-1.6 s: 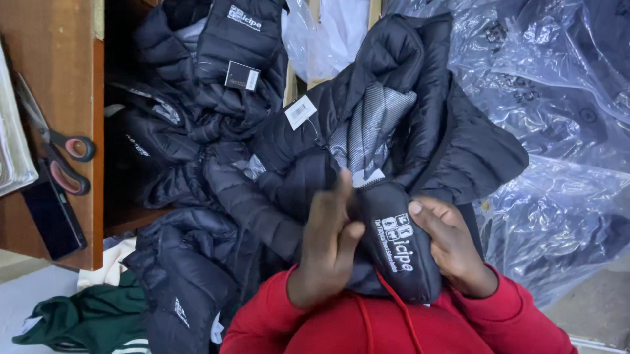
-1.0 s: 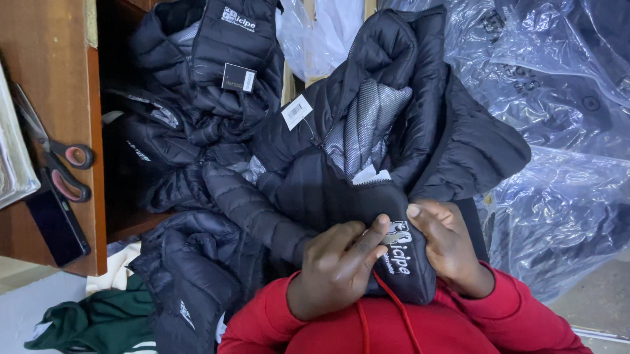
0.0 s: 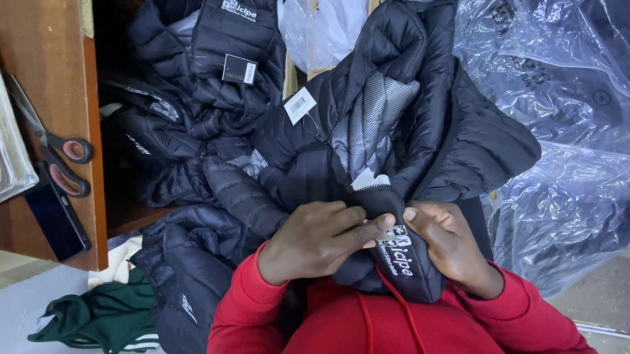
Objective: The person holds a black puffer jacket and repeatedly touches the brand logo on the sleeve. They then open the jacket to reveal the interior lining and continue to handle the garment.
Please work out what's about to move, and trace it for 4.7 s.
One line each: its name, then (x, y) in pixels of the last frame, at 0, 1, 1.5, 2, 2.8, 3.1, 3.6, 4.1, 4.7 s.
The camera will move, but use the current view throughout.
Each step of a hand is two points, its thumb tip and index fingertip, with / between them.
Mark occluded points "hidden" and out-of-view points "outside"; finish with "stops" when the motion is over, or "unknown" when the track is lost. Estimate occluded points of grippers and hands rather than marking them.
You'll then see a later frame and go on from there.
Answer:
black puffer jacket with white logo: (368, 160) (367, 160) (366, 160) (366, 160) (362, 164) (363, 163) (363, 163) (361, 166) (356, 166)
left hand: (371, 244)/(392, 229) (371, 243)/(392, 226) (372, 242)/(393, 225) (364, 241)/(386, 229) (357, 247)/(377, 235) (366, 245)/(386, 230) (366, 245)/(386, 228) (374, 244)/(381, 226) (374, 245)/(387, 226)
right hand: (407, 220)/(423, 248) (409, 216)/(424, 244) (407, 217)/(421, 245) (405, 217)/(415, 243) (400, 222)/(400, 244) (402, 220)/(401, 243) (403, 219)/(413, 248) (405, 215)/(429, 240) (405, 213)/(413, 237)

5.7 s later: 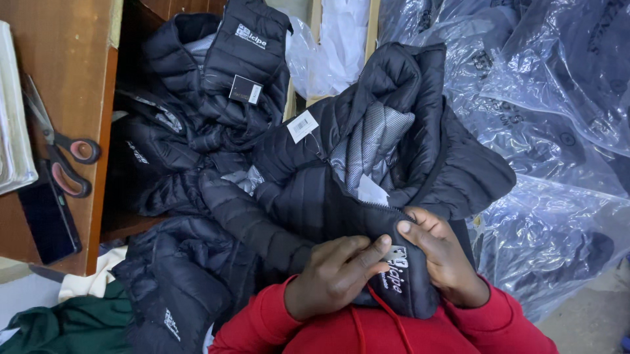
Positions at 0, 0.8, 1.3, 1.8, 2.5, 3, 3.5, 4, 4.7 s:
small pink-handled thread snips: (379, 259) (390, 260) (394, 261) (390, 258) (382, 259) (388, 256) (389, 258) (383, 251) (381, 247)
left hand: (387, 271)/(387, 244) (392, 274)/(392, 246) (400, 274)/(397, 245) (394, 269)/(389, 244) (390, 274)/(390, 246) (398, 271)/(391, 242) (398, 271)/(401, 247) (390, 266)/(385, 239) (386, 256)/(382, 234)
right hand: (402, 229)/(404, 240) (414, 234)/(417, 229) (416, 237)/(422, 232) (413, 238)/(420, 234) (418, 223)/(416, 227) (426, 220)/(422, 226) (424, 220)/(422, 226) (430, 224)/(428, 232) (429, 222)/(425, 225)

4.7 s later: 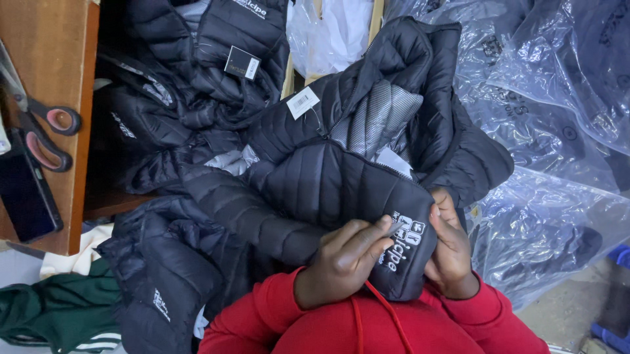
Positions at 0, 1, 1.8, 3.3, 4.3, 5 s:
left hand: (389, 246)/(387, 223) (393, 256)/(393, 229) (389, 247)/(389, 224) (401, 259)/(397, 233) (400, 257)/(397, 230) (398, 256)/(396, 228)
right hand: (434, 212)/(429, 215) (432, 214)/(428, 216) (427, 217)/(428, 222) (433, 230)/(436, 222) stops

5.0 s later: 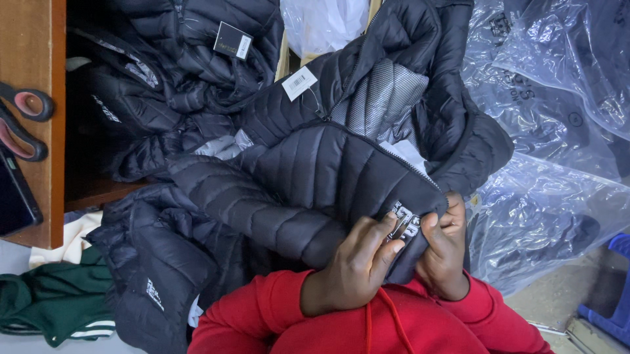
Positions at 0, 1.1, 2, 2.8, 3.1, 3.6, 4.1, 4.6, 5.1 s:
black puffer jacket with white logo: (350, 143) (352, 142) (351, 141) (349, 140) (357, 141) (359, 140) (358, 141) (365, 141) (365, 141)
small pink-handled thread snips: (393, 235) (393, 233) (386, 234) (388, 234) (373, 212) (371, 207) stops
left hand: (398, 253)/(397, 223) (402, 246)/(393, 220) (395, 249)/(389, 223) (394, 247)/(388, 220) (381, 230)/(393, 213) (377, 223)/(394, 210) (373, 215)/(389, 212) (379, 220)/(393, 209) (378, 221)/(394, 211)
right hand: (435, 224)/(437, 214) (437, 217)/(439, 214) (439, 212)/(437, 213) (441, 212)/(436, 210) (434, 206)/(431, 210) (431, 205)/(428, 211) (428, 207)/(425, 212) stops

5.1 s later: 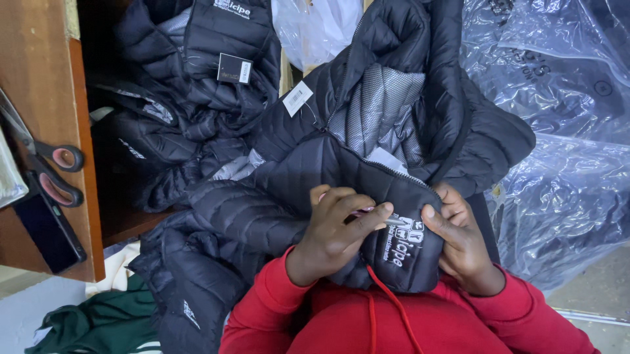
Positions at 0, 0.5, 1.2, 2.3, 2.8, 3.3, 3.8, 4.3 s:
black puffer jacket with white logo: (358, 150) (357, 151) (357, 151) (355, 160) (356, 164) (358, 171) stops
small pink-handled thread snips: (372, 215) (365, 225) (366, 226) (373, 242) (374, 257) (372, 260) stops
left hand: (379, 228)/(391, 218) (373, 238)/(379, 218) (374, 237)/(380, 218) (383, 258)/(387, 237) (387, 272)/(391, 255) (383, 272)/(385, 257) (384, 272)/(387, 258) (380, 272)/(388, 263)
right hand: (425, 209)/(428, 213) (431, 211)/(430, 210) (432, 212)/(432, 217) (436, 215)/(438, 222) (438, 218)/(435, 225) (436, 231)/(435, 235) (433, 239)/(434, 237) (433, 236)/(432, 235)

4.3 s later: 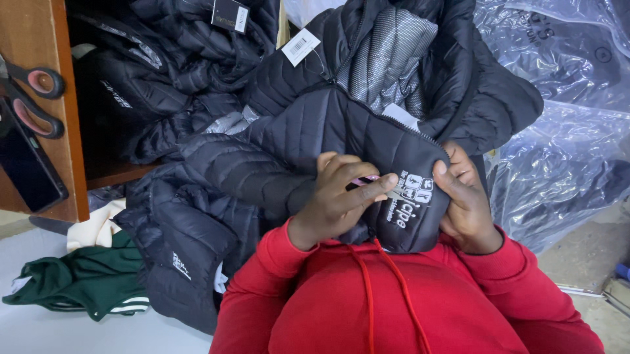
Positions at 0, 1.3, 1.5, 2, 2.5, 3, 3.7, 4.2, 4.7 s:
small pink-handled thread snips: (375, 185) (395, 213) (393, 210) (393, 206) (394, 205) (398, 212) (399, 212) (404, 203) (398, 194)
left hand: (386, 199)/(395, 187) (407, 223)/(402, 198) (406, 220)/(401, 195) (405, 217)/(401, 199) (407, 214)/(401, 194) (410, 222)/(405, 198) (413, 224)/(408, 200) (413, 219)/(412, 201) (411, 207)/(408, 185)
right hand: (439, 169)/(437, 171) (442, 174)/(447, 174) (442, 175)/(446, 174) (443, 175)/(445, 176) (443, 177)/(445, 177) (443, 177)/(448, 174) (443, 183)/(450, 177) (441, 178)/(446, 177) (444, 171)/(446, 173)

